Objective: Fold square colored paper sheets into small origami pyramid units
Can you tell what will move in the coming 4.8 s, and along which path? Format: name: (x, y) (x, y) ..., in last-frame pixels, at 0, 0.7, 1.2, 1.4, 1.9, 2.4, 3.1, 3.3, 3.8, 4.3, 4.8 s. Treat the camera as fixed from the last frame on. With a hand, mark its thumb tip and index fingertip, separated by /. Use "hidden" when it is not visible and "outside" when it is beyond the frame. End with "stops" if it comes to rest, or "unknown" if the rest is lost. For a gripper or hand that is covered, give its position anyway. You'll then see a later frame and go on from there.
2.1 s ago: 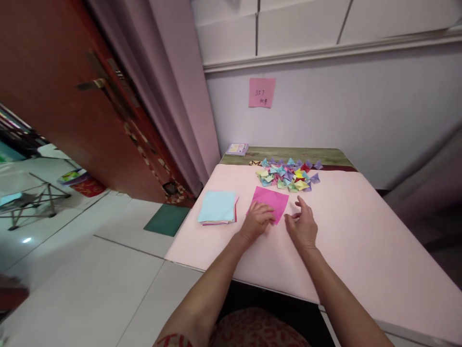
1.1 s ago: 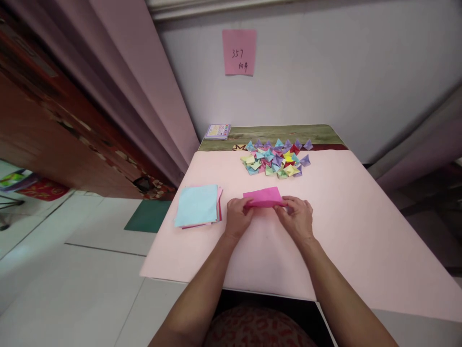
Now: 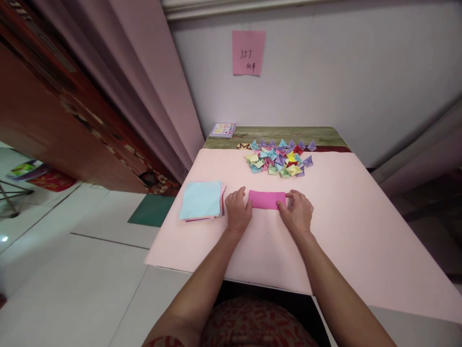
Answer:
magenta origami paper: (267, 200) (268, 199) (284, 185) (274, 186) (271, 190) (274, 190) (271, 189) (272, 188) (274, 192) (279, 196) (281, 193)
left hand: (250, 202)/(251, 191) (264, 215)/(270, 213) (283, 197)/(278, 197) (278, 191)/(275, 192) (274, 193)/(272, 193) (277, 195)/(273, 212) (279, 196)/(274, 193) (280, 198)/(273, 193) (271, 192)/(270, 190) (276, 195)/(271, 199) (280, 198)/(273, 191)
right hand: (280, 201)/(285, 197) (276, 201)/(282, 199) (290, 192)/(289, 193) (284, 195)/(283, 192) (286, 194)/(284, 195) (291, 195)/(290, 194) (289, 198)/(291, 199) stops

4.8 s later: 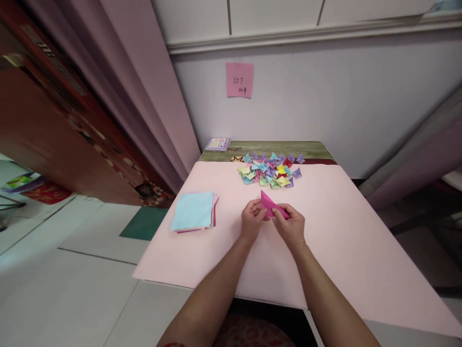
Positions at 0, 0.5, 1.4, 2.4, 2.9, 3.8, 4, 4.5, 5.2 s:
left hand: (268, 209)/(263, 202) (262, 206)/(260, 202) (259, 206)/(259, 202) (260, 205)/(261, 203) (259, 205)/(258, 201) (262, 207)/(264, 201) (262, 207)/(264, 200) (263, 206)/(267, 204) (268, 208)/(265, 208)
right hand: (274, 209)/(274, 209) (271, 214)/(274, 207) (271, 213)/(277, 211) (271, 211)/(279, 210) (270, 213)/(272, 209) (266, 219)/(268, 208) (267, 219)/(267, 210) (267, 216)/(269, 214) (274, 210)/(279, 199)

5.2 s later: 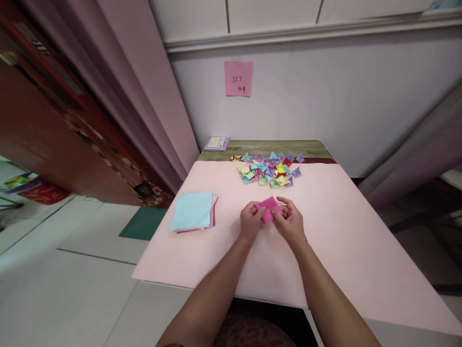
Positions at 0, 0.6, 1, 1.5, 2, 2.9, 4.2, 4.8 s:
left hand: (267, 207)/(264, 208) (259, 204)/(258, 204) (259, 210)/(261, 204) (260, 214)/(264, 212) (261, 214)/(263, 204) (264, 213)/(263, 202) (262, 217)/(267, 219) (265, 220)/(260, 211)
right hand: (274, 210)/(278, 199) (281, 210)/(275, 209) (274, 212)/(273, 202) (275, 213)/(273, 208) (276, 214)/(272, 202) (274, 216)/(271, 214) (271, 211)/(273, 207) (269, 216)/(274, 212)

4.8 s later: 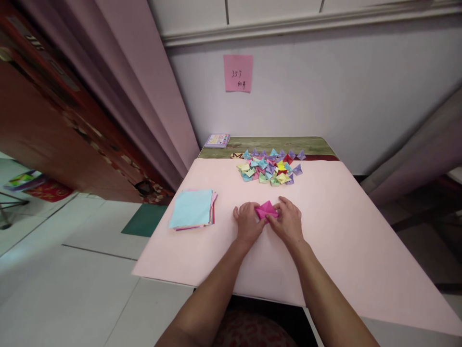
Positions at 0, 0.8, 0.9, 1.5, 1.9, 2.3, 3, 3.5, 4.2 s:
left hand: (265, 218)/(260, 208) (261, 212)/(255, 200) (262, 212)/(255, 200) (264, 211)/(259, 201) (268, 212)/(264, 210) (268, 212)/(264, 209) (267, 212)/(264, 209) (266, 210)/(255, 199) (267, 210)/(262, 206)
right hand: (269, 214)/(274, 210) (268, 210)/(277, 194) (270, 209)/(274, 197) (267, 211)/(271, 200) (271, 208)/(276, 196) (276, 205)/(282, 201) (269, 210)/(268, 207) (268, 210)/(269, 202) (267, 211)/(268, 209)

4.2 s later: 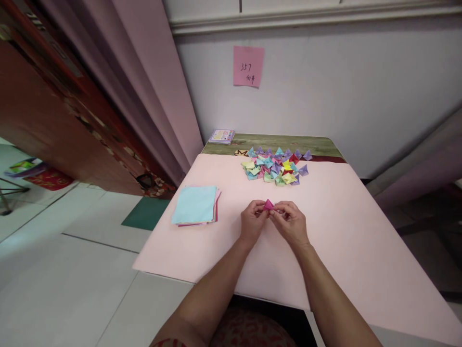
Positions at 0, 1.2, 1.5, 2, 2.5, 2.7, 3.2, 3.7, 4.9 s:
magenta origami paper: (269, 206) (274, 214) (274, 212) (273, 210) (271, 211) stops
left hand: (272, 210)/(267, 205) (272, 214)/(271, 217) (273, 214)/(272, 218) (268, 211)/(268, 215) (271, 210)/(268, 209) (270, 210)/(271, 208) (273, 214)/(269, 205) (270, 209)/(268, 210) (273, 214)/(269, 202)
right hand: (272, 211)/(273, 209) (277, 214)/(275, 217) (277, 212)/(275, 214) (281, 211)/(283, 217) (275, 211)/(276, 209) (277, 211)/(275, 208) (271, 213)/(272, 205) (275, 209)/(273, 209) (273, 213)/(272, 212)

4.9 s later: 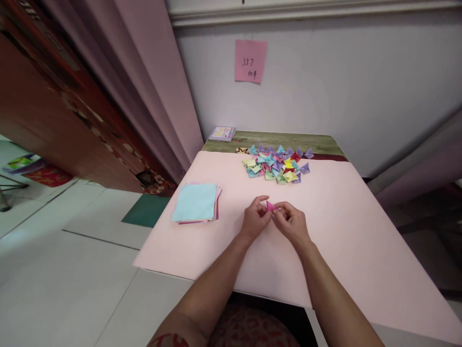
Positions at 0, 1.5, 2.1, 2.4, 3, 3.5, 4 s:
magenta origami paper: (270, 206) (282, 187) (283, 200) (280, 208) (267, 215) stops
left hand: (274, 212)/(270, 201) (285, 190)/(277, 190) (284, 200)/(285, 202) (279, 207)/(279, 213) (262, 208)/(259, 216) (250, 208)/(251, 205) (261, 206)/(263, 207)
right hand: (274, 211)/(273, 210) (282, 192)/(282, 189) (288, 200)/(285, 200) (284, 209)/(282, 210) (271, 213)/(274, 223) (285, 214)/(286, 216) (273, 219)/(271, 217)

